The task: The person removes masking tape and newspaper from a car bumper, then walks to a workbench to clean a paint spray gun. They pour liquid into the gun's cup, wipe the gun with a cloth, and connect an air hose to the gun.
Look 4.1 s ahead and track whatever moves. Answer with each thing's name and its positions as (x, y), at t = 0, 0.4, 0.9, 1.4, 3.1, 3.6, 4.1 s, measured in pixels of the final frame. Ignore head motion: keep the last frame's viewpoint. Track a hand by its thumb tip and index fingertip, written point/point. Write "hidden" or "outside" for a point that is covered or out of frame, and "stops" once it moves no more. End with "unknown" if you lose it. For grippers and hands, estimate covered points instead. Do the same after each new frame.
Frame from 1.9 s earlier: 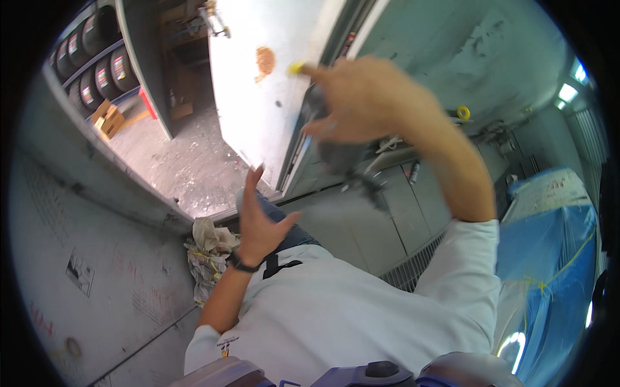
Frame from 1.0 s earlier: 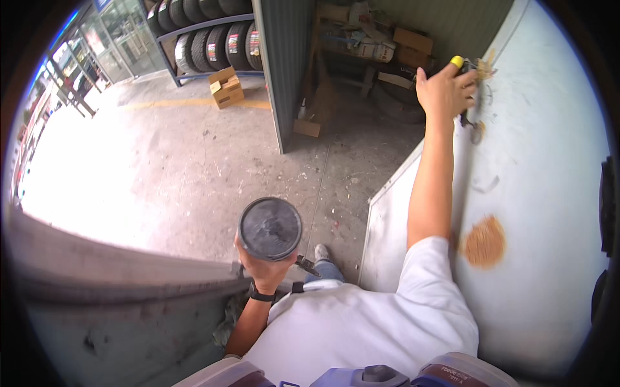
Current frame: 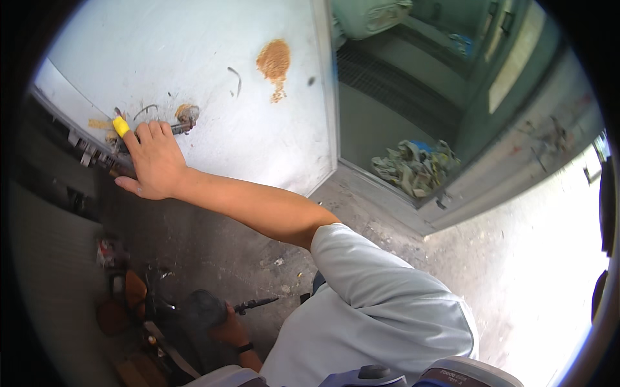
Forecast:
gray paint spray gun: (221, 309) (270, 308) (285, 297) (238, 239) (105, 185) (93, 182) (88, 180)
round gray spray cup lid: (201, 309) (243, 295) (259, 286) (218, 230) (101, 185) (90, 182) (85, 180)
white metal booth door: (228, 97) (382, 92) (469, 102) (397, 86) hidden hidden hidden
left hand: (225, 303)/(204, 305) (274, 303)/(245, 294) (288, 290)/(260, 282) (246, 235)/(226, 230) unknown
right hand: (123, 181)/(130, 132) (509, 153)/(458, 91) (496, 67)/(513, 39) (407, 92)/(410, 72) (106, 184)/(105, 183) (94, 181)/(93, 180) (88, 180)/(88, 177)

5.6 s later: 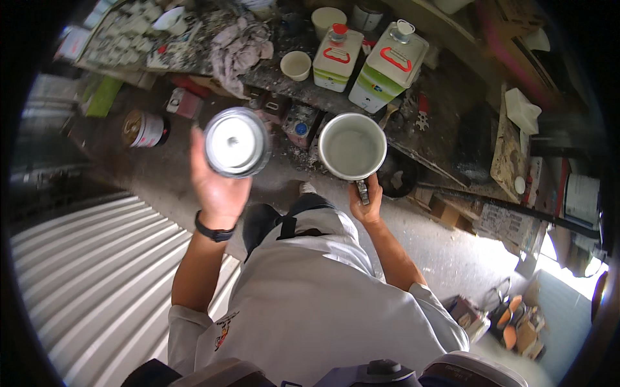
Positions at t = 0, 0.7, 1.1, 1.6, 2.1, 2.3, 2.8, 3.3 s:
gray paint spray gun: (356, 166) (347, 189) (356, 177) (362, 171) (353, 161) (354, 161) (346, 188) (338, 173)
round gray spray cup lid: (235, 142) (178, 87) (188, 76) (220, 49) (232, 49) stops
left hand: (190, 133)/(239, 109) (165, 75)/(186, 74) (174, 65)/(193, 64) (208, 36)/(222, 38) (235, 49)/(234, 34) (234, 68)/(238, 49) (293, 97)/(285, 64) (300, 81)/(295, 59)
right hand: (351, 185)/(360, 167) (343, 213)/(353, 210) (361, 198)/(370, 199) (364, 192)/(380, 185) (358, 176)/(370, 176) (359, 175)/(371, 174) (337, 211)/(347, 208) (314, 184)/(329, 178)

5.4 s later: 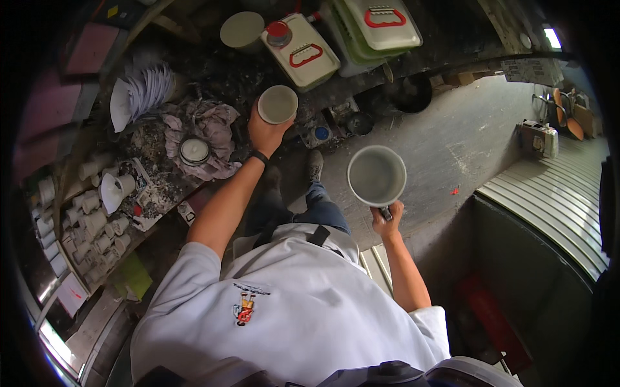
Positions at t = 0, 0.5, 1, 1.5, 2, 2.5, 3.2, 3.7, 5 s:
gray paint spray gun: (379, 192) (339, 191) (274, 183) (271, 176) (343, 201) (477, 214) (433, 282) (437, 288) (452, 252)
round gray spray cup lid: (195, 150) (195, 150) (190, 173) (172, 204) (304, 202) (477, 184) (437, 251) (444, 257) (450, 222)
white paper cone strainer: (111, 193) (111, 193) (111, 193) (111, 193) (111, 193) (114, 188) (106, 115) (124, 103) (124, 103)
left hand: (294, 115)/(271, 95) (261, 186)/(258, 158) (207, 187)/(180, 146) (208, 219)/(173, 168) (271, 269)/(279, 229) (122, 210)/(118, 203) (110, 155)/(103, 145) (127, 183)/(123, 177) (157, 170)/(135, 176)
right hand: (374, 203)/(376, 195) (332, 209)/(332, 204) (287, 208)/(284, 198) (291, 209)/(289, 188) (350, 229)/(350, 204) (474, 238)/(480, 234) (426, 301)/(434, 300) (428, 305)/(437, 307) (448, 271)/(458, 270)

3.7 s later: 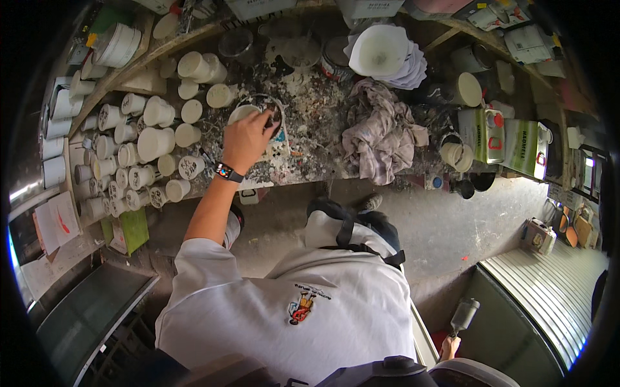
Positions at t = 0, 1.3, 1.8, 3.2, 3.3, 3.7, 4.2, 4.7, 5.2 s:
gray paint spray gun: (458, 325) (472, 301) (497, 292) (491, 259) (474, 254) (422, 217) (421, 203) (413, 209) (434, 185)
round gray spray cup lid: (471, 303) (478, 279) (494, 265) (476, 242) (462, 228) (444, 206) (409, 168) (394, 180) (424, 138)
white paper cup: (243, 118) (243, 118) (289, 105) (336, 96) stops
stained pinkish rag: (381, 134) (381, 134) (381, 134) (381, 134) (389, 139) (403, 156) (389, 153) (383, 160) (382, 159)
left hand: (275, 125)/(269, 113) (324, 136)/(289, 124) (305, 113)/(250, 101) (362, 150)/(357, 131) (369, 156)/(367, 138) (422, 194)/(432, 175) (394, 131)/(396, 128) (413, 159)/(415, 150) (402, 161)/(402, 154)
right hand: (449, 338)/(454, 341) (466, 315)/(472, 316) (495, 308)/(501, 306) (495, 281)/(504, 271) (479, 280)/(489, 265) (430, 248)/(437, 228) (425, 234)/(435, 216) (419, 238)/(427, 219) (428, 219)/(440, 200)

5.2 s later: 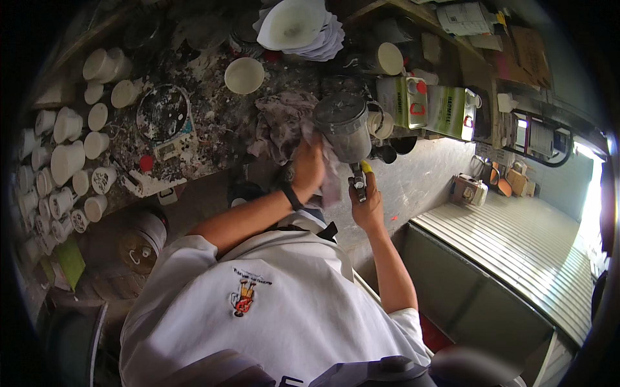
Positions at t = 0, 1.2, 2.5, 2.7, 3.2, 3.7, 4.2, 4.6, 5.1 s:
gray paint spray gun: (355, 155) (384, 141) (376, 187) (361, 185) (367, 180) (441, 207) (440, 186) (430, 168) (427, 169)
round gray spray cup lid: (340, 109) (447, 98) (428, 132) (405, 123) (410, 120) (501, 198) (472, 171) (451, 149) (445, 144)
stained pinkish rag: (295, 135) (310, 140) (325, 134) (314, 145) (311, 164) (299, 118) (298, 109) stops
left hand: (318, 135)/(317, 128) (338, 152)/(342, 132) (370, 139)/(371, 111) (362, 120)/(366, 98) (363, 122)/(363, 111) (304, 147)/(317, 124) (287, 114)/(310, 101) (288, 150)/(298, 125) (296, 194)/(302, 172)
right hand: (352, 189)/(363, 170) (372, 183)/(370, 182) (362, 220)/(364, 215) (354, 227)/(355, 218) (359, 229)/(361, 225) (416, 240)/(417, 216) (421, 205)/(422, 201) (419, 190)/(420, 183) (420, 191)/(421, 181)

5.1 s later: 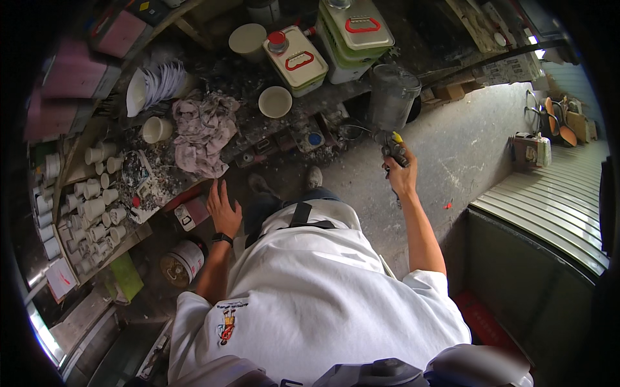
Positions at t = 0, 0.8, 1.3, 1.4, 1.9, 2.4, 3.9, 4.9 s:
gray paint spray gun: (387, 124) (387, 125) (383, 128) (383, 129) (382, 130) (341, 175) (386, 154) (409, 163)
round gray spray cup lid: (395, 78) (394, 82) (387, 84) (386, 86) (390, 84) (314, 154) (169, 177) (165, 177)
left hand: (235, 202)/(224, 180) (247, 199)/(242, 179) (249, 197)/(246, 177) (250, 197)/(245, 176) (251, 201)/(247, 180) (323, 202)/(320, 111) (157, 182)/(166, 175) (292, 134)/(256, 110)
right hand: (387, 158)/(388, 145) (390, 163)/(390, 150) (388, 165)/(389, 149) (387, 165)/(388, 148) (383, 164)/(383, 152) (359, 188)/(352, 174) (401, 173)/(401, 166) (397, 191)/(400, 180)

